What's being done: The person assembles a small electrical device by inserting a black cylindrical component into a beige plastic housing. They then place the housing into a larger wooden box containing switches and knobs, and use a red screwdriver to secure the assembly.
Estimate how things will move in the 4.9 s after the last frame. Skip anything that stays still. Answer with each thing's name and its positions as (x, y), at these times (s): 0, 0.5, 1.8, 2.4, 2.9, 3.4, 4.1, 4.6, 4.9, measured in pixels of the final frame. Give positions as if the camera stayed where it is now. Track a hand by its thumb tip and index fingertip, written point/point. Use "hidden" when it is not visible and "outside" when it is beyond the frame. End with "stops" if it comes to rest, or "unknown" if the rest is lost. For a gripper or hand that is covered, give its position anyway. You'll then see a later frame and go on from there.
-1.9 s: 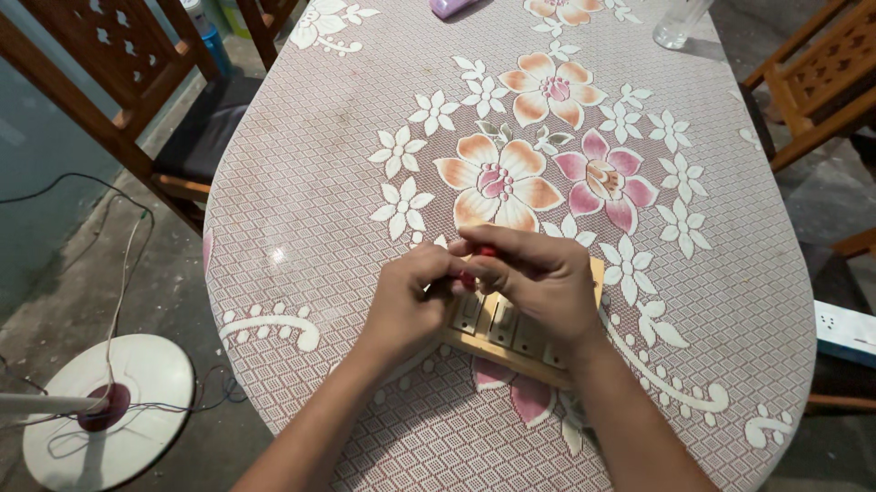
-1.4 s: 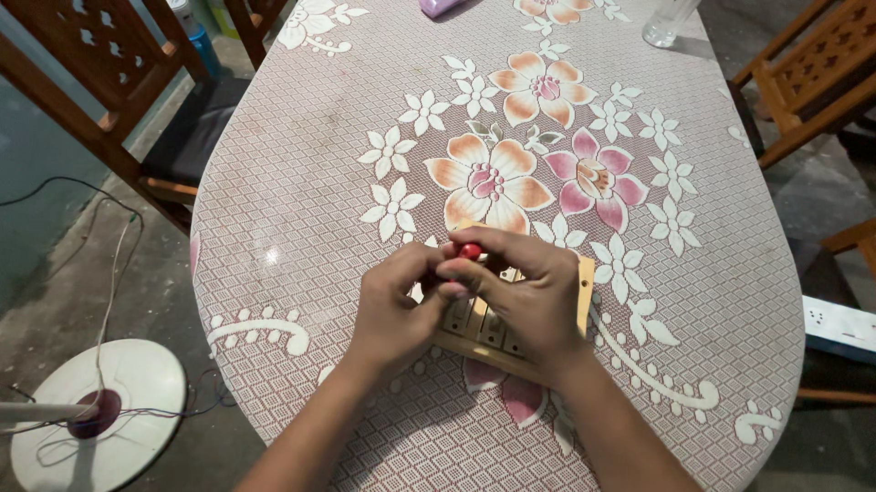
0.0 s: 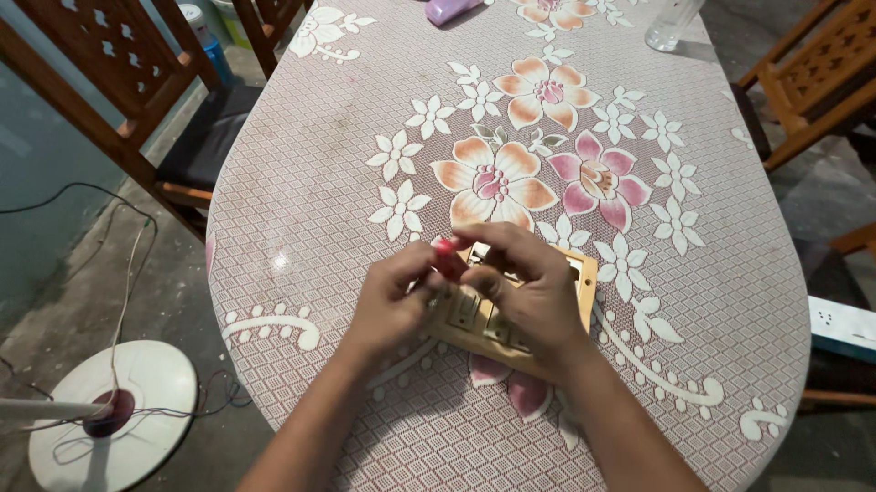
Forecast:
red screwdriver: (448, 261) (383, 238) (394, 258) (431, 292) (404, 279) (390, 272) stops
left hand: (443, 278)/(454, 269) (381, 254)/(373, 240) (388, 268)/(384, 265) (452, 318)/(455, 314) (442, 296)/(442, 300) (430, 279)/(431, 281) (427, 272)/(427, 279) stops
right hand: (461, 280)/(457, 233) (527, 302)/(525, 273) (559, 368)/(551, 346) (463, 338)/(467, 317) (606, 328)/(609, 305) (594, 360)/(587, 338) (603, 363)/(592, 339) (607, 289)/(602, 273) (609, 294)/(603, 277)

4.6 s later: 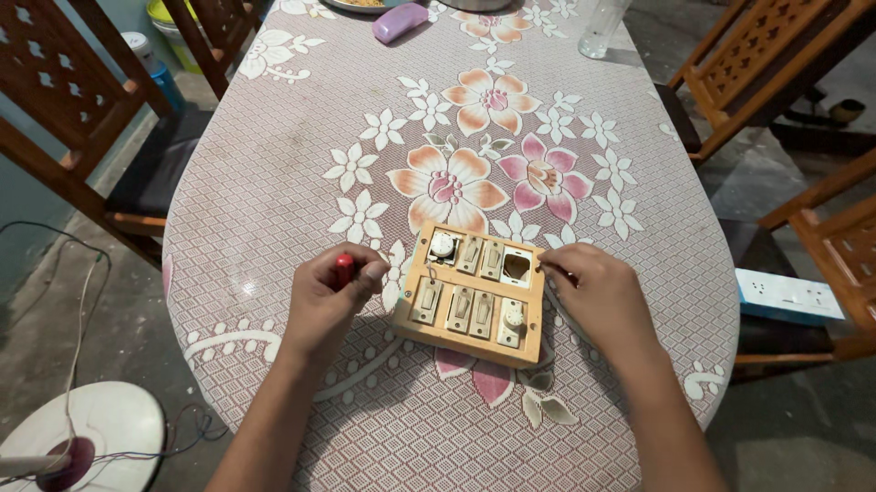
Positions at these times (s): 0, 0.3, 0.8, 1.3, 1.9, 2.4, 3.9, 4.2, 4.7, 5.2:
red screwdriver: (345, 268) (346, 270) (346, 270) (346, 269) (345, 268) (351, 267) (351, 255) (341, 288) (345, 330) (342, 333)
wooden box with switches and knobs: (471, 292) (471, 292) (471, 292) (471, 292) (471, 292) (471, 292) (436, 309) (440, 312) (436, 306) (436, 306)
left hand: (382, 267)/(384, 274) (383, 268)/(384, 275) (384, 268)/(385, 275) (383, 268)/(384, 274) (382, 267)/(383, 275) (387, 268)/(386, 273) (373, 262)/(363, 250) (370, 291)/(359, 270) (367, 320)/(363, 307) (363, 316)/(359, 305)
right hand: (549, 273)/(544, 259) (552, 277)/(545, 262) (564, 289)/(541, 268) (571, 290)/(544, 270) (560, 289)/(540, 273) (554, 285)/(544, 273) (482, 370)/(502, 351) (489, 389)/(493, 330) (490, 380)/(489, 362) (482, 380)/(487, 359)

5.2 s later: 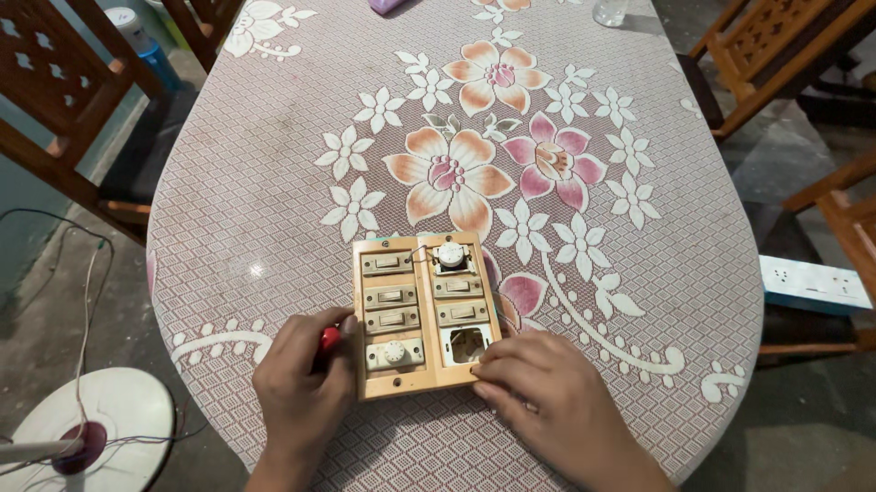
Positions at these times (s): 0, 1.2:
right hand: (479, 394)/(484, 370) (504, 374)/(497, 367)

